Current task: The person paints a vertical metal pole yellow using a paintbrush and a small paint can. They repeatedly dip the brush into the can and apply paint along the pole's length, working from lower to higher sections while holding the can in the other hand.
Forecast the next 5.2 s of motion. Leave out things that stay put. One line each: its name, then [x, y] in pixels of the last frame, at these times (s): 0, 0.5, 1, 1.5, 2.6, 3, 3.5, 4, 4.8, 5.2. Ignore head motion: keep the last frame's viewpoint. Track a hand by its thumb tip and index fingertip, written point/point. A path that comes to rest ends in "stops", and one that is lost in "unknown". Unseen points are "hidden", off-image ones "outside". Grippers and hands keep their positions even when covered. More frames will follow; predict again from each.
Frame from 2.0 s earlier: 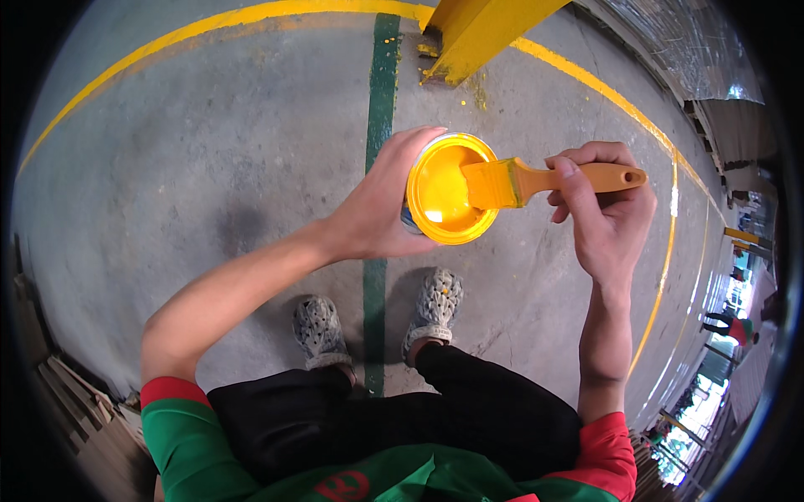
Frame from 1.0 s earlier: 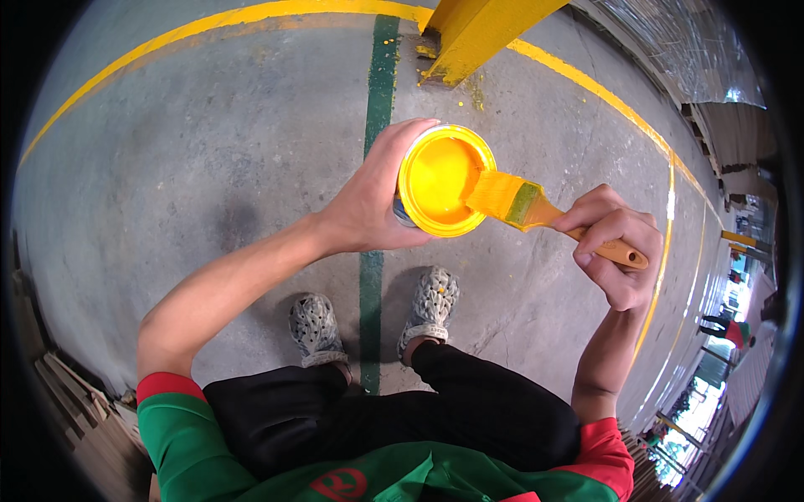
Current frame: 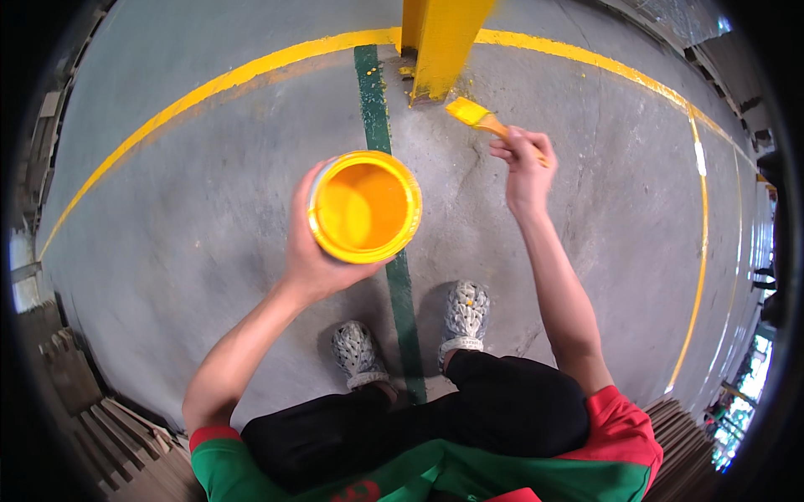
small can of yellow paint: [364, 207] [305, 242] [306, 239] [301, 236] [342, 249] [341, 235] [329, 219] [333, 220] [303, 250] [299, 252]
paintbrush with orange handle: [495, 128] [474, 93] [455, 116] [481, 92] [465, 123] [458, 137] [458, 125] [461, 124] [455, 122] [434, 106]
left hand: [387, 256]/[324, 162] [347, 299]/[243, 199] [350, 294]/[245, 195] [347, 299]/[240, 200] [378, 301]/[282, 204] [378, 291]/[292, 193] [374, 275]/[281, 178] [376, 277]/[278, 178] [354, 309]/[238, 212] [344, 307]/[232, 213]
right hand: [516, 131]/[516, 133] [482, 91]/[485, 100] [460, 112]/[465, 122] [486, 102]/[488, 114] [471, 132]/[482, 132] [463, 138]/[473, 139] [467, 130]/[476, 130] [472, 131]/[480, 129] [455, 129]/[465, 130] [432, 107]/[437, 102]

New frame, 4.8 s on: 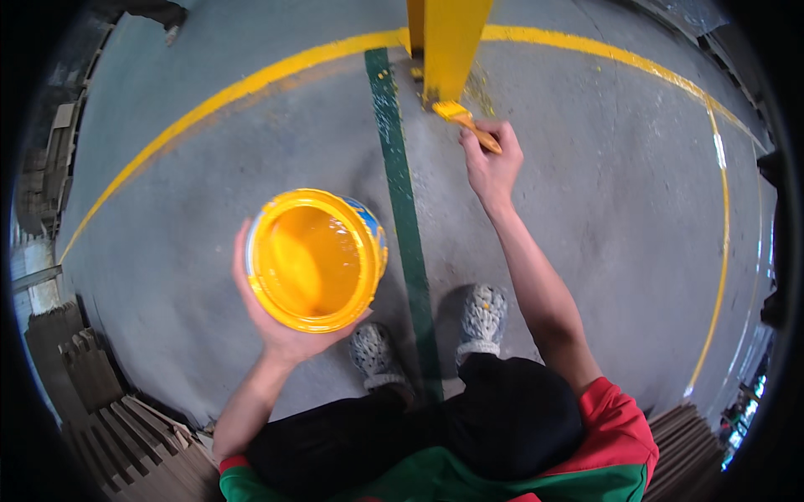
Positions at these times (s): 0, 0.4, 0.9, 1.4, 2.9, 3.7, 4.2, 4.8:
paintbrush with orange handle: [467, 124] [446, 109] [446, 116] [463, 95] [432, 113] [437, 111] [451, 122] [464, 120]
right hand: [468, 132]/[478, 132] [444, 110]/[449, 104] [442, 125]/[443, 117] [457, 106]/[462, 98] [431, 115]/[431, 109] [436, 113]/[437, 107] [453, 129]/[453, 121] [466, 126]/[466, 118]

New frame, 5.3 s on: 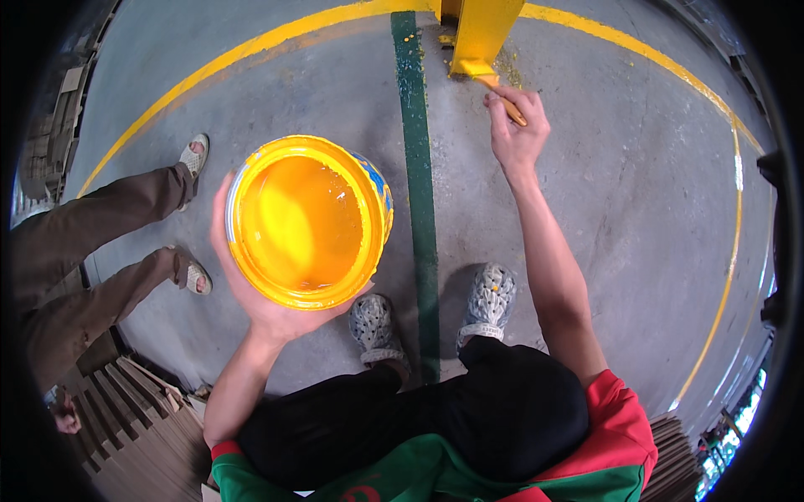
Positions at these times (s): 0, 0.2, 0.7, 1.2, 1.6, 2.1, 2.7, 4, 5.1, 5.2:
small can of yellow paint: [308, 222] [316, 225] [310, 222] [314, 221] [312, 219] [310, 216] [305, 215] [340, 195] [334, 203] [334, 203]
paintbrush with orange handle: [492, 88] [475, 88] [473, 89] [478, 77] [500, 90] [500, 92] hidden [418, 149] [351, 201] [356, 205]
right hand: [492, 97]/[494, 90] [476, 94]/[476, 86] [473, 98]/[474, 88] [482, 81]/[482, 76] [502, 97]/[502, 90] [504, 94]/[503, 87] unknown

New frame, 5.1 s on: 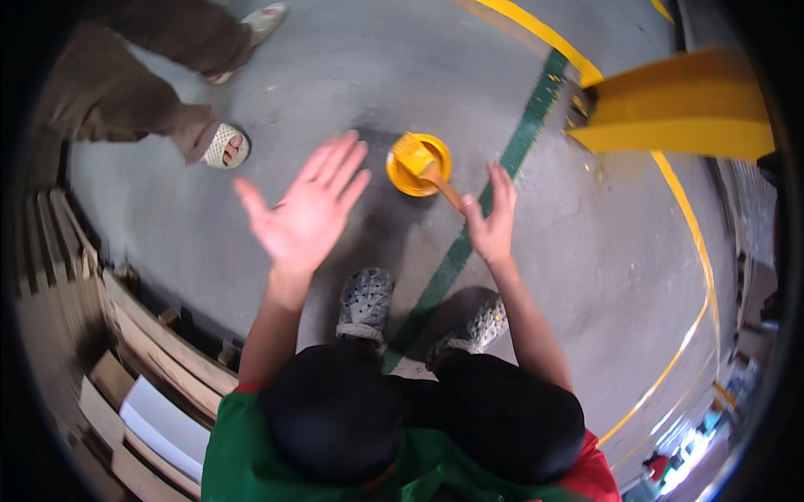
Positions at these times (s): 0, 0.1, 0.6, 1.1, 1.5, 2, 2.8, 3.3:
left hand: [228, 178]/[337, 138] [197, 202]/[311, 155] [348, 391]/[351, 328] outside/[232, 464] unknown
right hand: [477, 191]/[486, 163] [585, 197]/[539, 157] [700, 285]/[651, 215] [508, 434]/[524, 418] outside outside outside unknown

